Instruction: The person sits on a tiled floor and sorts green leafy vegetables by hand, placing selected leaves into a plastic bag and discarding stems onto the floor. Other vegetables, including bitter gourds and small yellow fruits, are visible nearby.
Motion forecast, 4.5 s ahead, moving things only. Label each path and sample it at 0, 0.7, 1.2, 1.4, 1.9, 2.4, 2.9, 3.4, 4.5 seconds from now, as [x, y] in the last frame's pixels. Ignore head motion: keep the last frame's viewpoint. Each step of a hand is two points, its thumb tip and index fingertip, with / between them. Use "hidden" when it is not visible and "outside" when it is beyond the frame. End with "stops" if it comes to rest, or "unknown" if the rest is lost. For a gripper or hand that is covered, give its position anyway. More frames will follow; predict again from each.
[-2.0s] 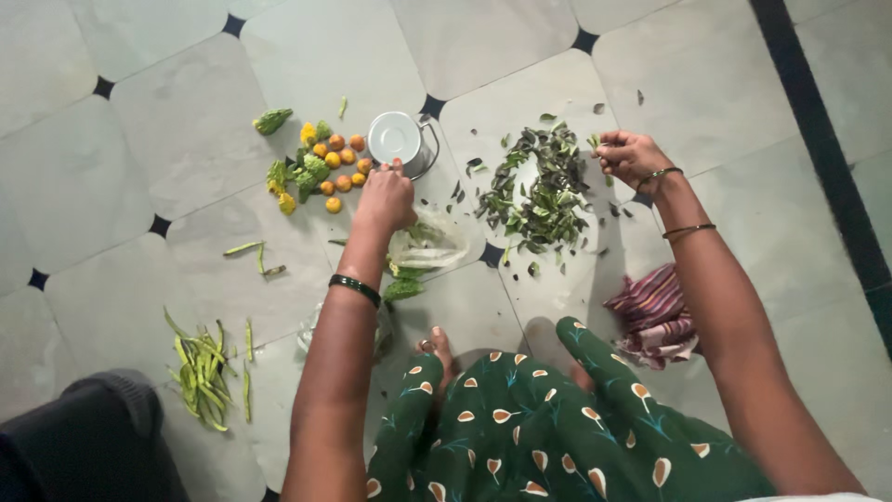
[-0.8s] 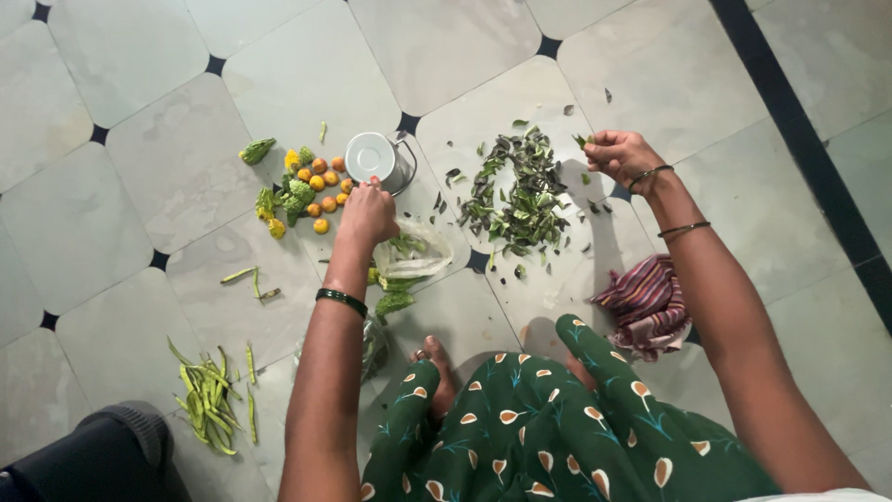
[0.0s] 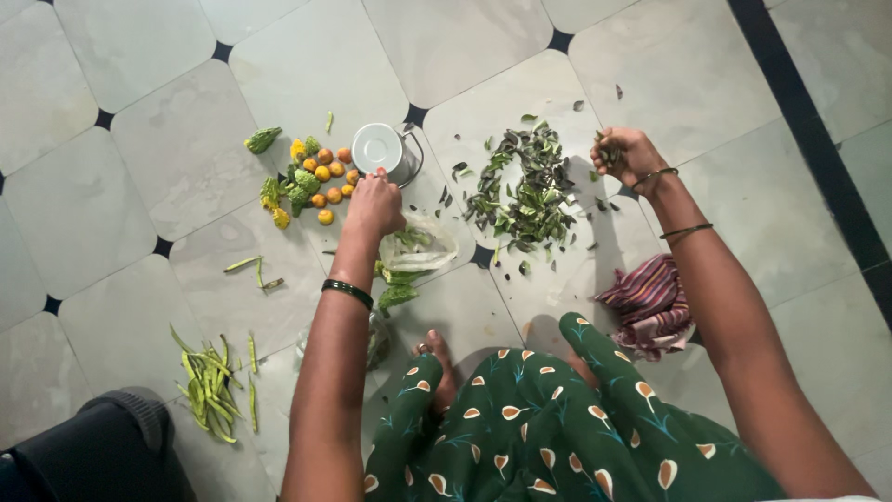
handful of green leaves: [608, 151] [603, 148] [592, 137] [565, 122] hidden hidden hidden hidden [553, 160]
right hand: [606, 139]/[601, 143] [619, 135]/[589, 131] [586, 116]/[577, 127] [548, 121]/[554, 116] [571, 98]/[569, 101] [536, 103]/[535, 102] [526, 132]/[529, 133] [526, 135]/[534, 132] [534, 154]/[542, 149]

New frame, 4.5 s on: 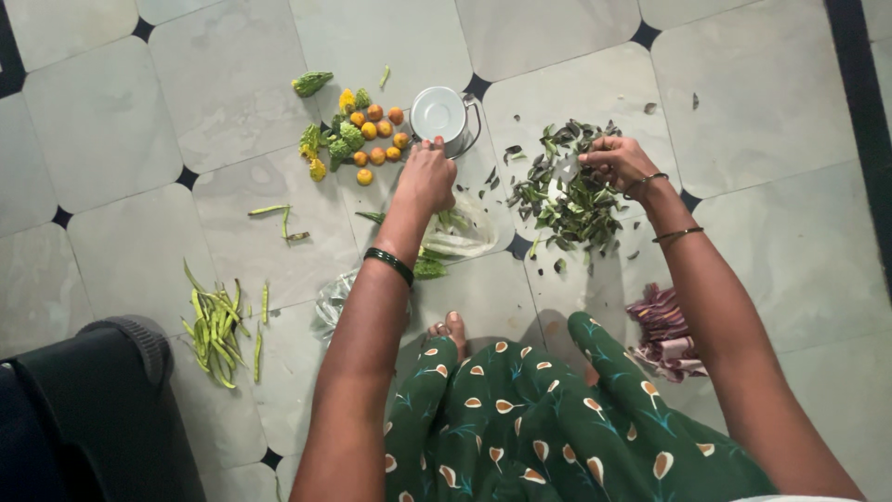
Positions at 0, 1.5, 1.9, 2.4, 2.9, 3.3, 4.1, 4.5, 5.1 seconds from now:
handful of green leaves: [602, 167] [595, 171] [597, 174] [600, 158] [622, 160] [616, 152] [605, 138] [599, 131] [590, 121]
right hand: [584, 157]/[593, 154] [582, 167]/[587, 163] [585, 166]/[575, 164] [588, 148]/[595, 158] [612, 135]/[610, 144] [567, 121]/[567, 134] [604, 116]/[602, 126] [547, 144]/[559, 144] [601, 110]/[583, 109]

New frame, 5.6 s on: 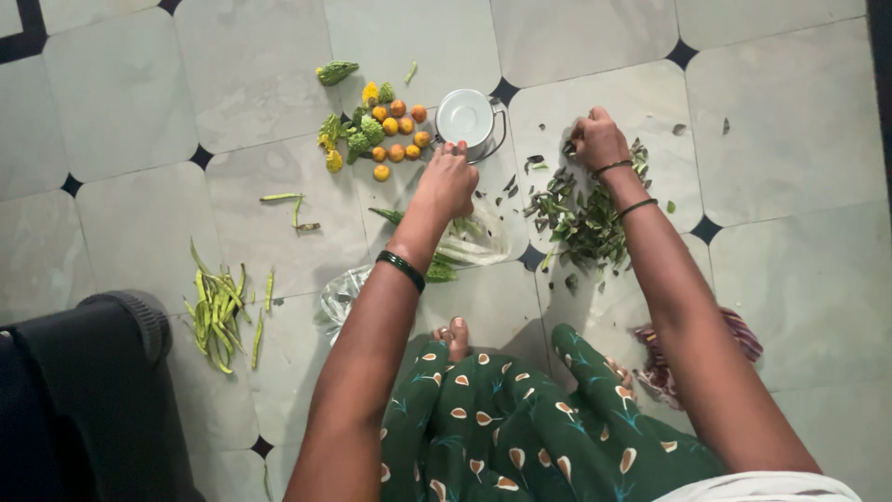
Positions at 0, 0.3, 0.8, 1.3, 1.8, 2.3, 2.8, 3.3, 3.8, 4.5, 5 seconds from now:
clear plastic bag with green leaves: [474, 234] [480, 234] [478, 235] [517, 211] [541, 217] [473, 194] [445, 196] [440, 203] [452, 198] [460, 206] [460, 206]
handful of green leaves: [600, 142] [589, 137] [586, 156] [582, 177] [542, 217] hidden hidden hidden hidden hidden hidden
small bunch of green leaves: hidden hidden hidden hidden hidden hidden hidden [657, 205] [633, 248] [676, 237] hidden
left hand: [457, 195]/[462, 183] [459, 194]/[463, 182] [458, 196]/[464, 184] [478, 192]/[485, 182] [518, 202]/[510, 193] [440, 183]/[442, 178] [414, 183]/[409, 176] [415, 184]/[416, 179] [424, 182]/[421, 171] [464, 181]/[446, 145] [470, 191]/[444, 144]
right hand: [577, 140]/[577, 138] [592, 126]/[588, 119] [544, 165]/[548, 159] [581, 163]/[579, 166] [538, 211]/[530, 199] [629, 167]/[621, 162] [588, 261]/[567, 243] [665, 208]/[648, 195] [631, 256]/[636, 251] [682, 231]/[679, 215] [628, 217]/[637, 217]

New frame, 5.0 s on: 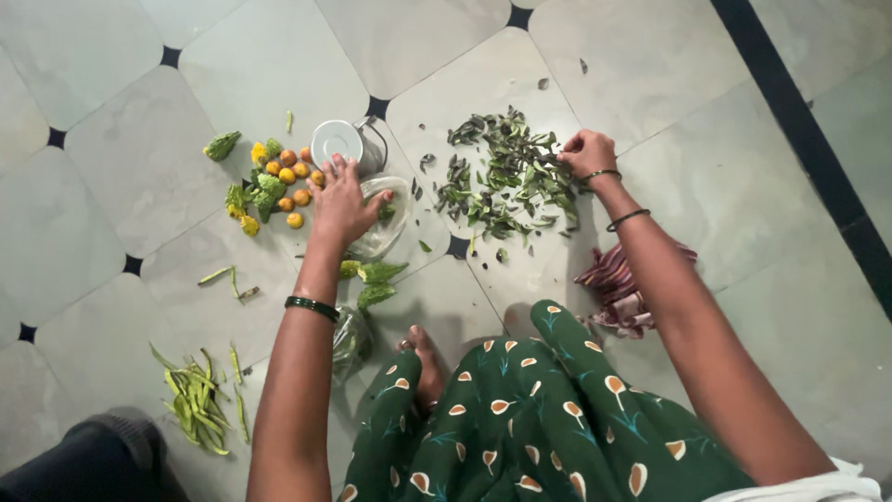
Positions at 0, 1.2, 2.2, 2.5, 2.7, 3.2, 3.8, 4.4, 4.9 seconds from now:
small bunch of green leaves: hidden [581, 135] [566, 136] [574, 144] [579, 149] [592, 160] [588, 164] [584, 169] [576, 168]
right hand: [561, 156]/[570, 151] [579, 127]/[571, 123] [566, 127]/[562, 122] [552, 142]/[552, 138] [568, 122]/[575, 123] [589, 144]/[583, 152] [564, 168]/[571, 165] [591, 162]/[583, 158] [585, 162]/[576, 159]

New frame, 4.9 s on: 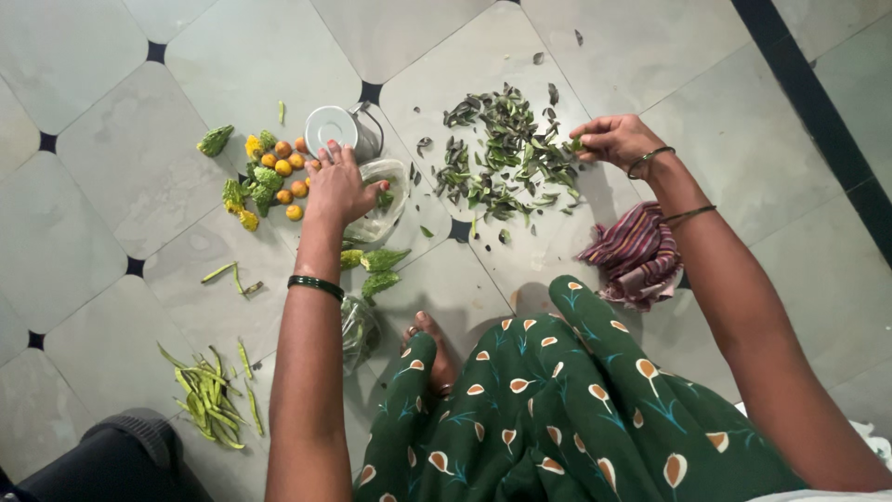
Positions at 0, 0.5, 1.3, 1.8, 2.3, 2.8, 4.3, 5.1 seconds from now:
small bunch of green leaves: [576, 145] [584, 146] [594, 140] [574, 141] [581, 153] [503, 168] [579, 167] [548, 177]
left hand: [385, 183]/[340, 143] [384, 184]/[340, 145] [386, 185]/[343, 145] [386, 185]/[342, 143] [383, 176]/[341, 142] [495, 171]/[493, 164] [432, 220]/[435, 219] [465, 203]/[466, 199]
right hand: [585, 138]/[576, 135] [587, 133]/[572, 133] [599, 138]/[576, 127] [583, 134]/[573, 132] [564, 142]/[560, 142] [510, 169]/[514, 174] [572, 160]/[573, 160] [548, 172]/[539, 171]

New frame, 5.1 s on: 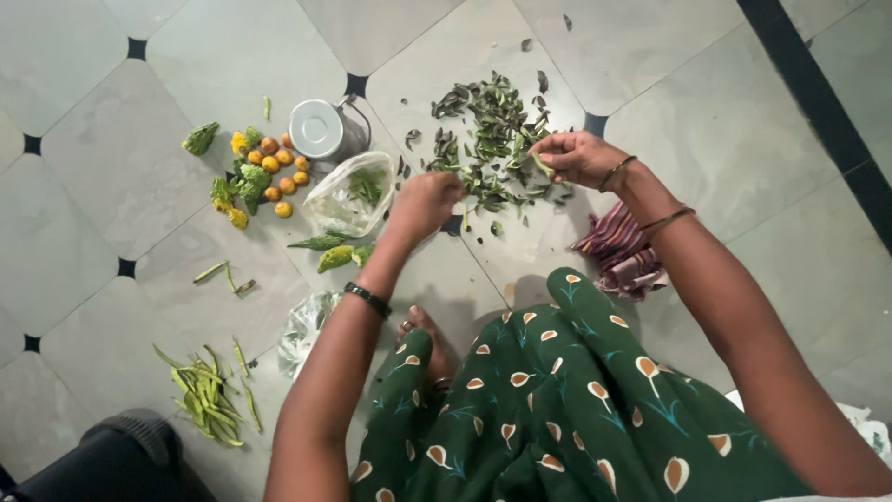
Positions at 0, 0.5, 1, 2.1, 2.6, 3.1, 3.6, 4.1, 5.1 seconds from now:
small bunch of green leaves: [544, 163] [498, 160] [493, 164] [544, 116] [566, 136] [587, 131] stops
left hand: [459, 193]/[460, 189] [494, 166]/[493, 164] [491, 167]/[484, 166] [475, 150]/[471, 143] [419, 142]/[418, 141] [432, 146]/[430, 146] [442, 149]/[439, 146] [439, 149]/[436, 147] [433, 153]/[429, 151]
right hand: [543, 159]/[534, 157] [507, 158]/[503, 155] [503, 161]/[502, 160] [547, 97]/[544, 99] [562, 134]/[566, 130] [571, 117]/[566, 113] [558, 130]/[564, 126] [566, 118]/[569, 119] [579, 107]/[579, 105]

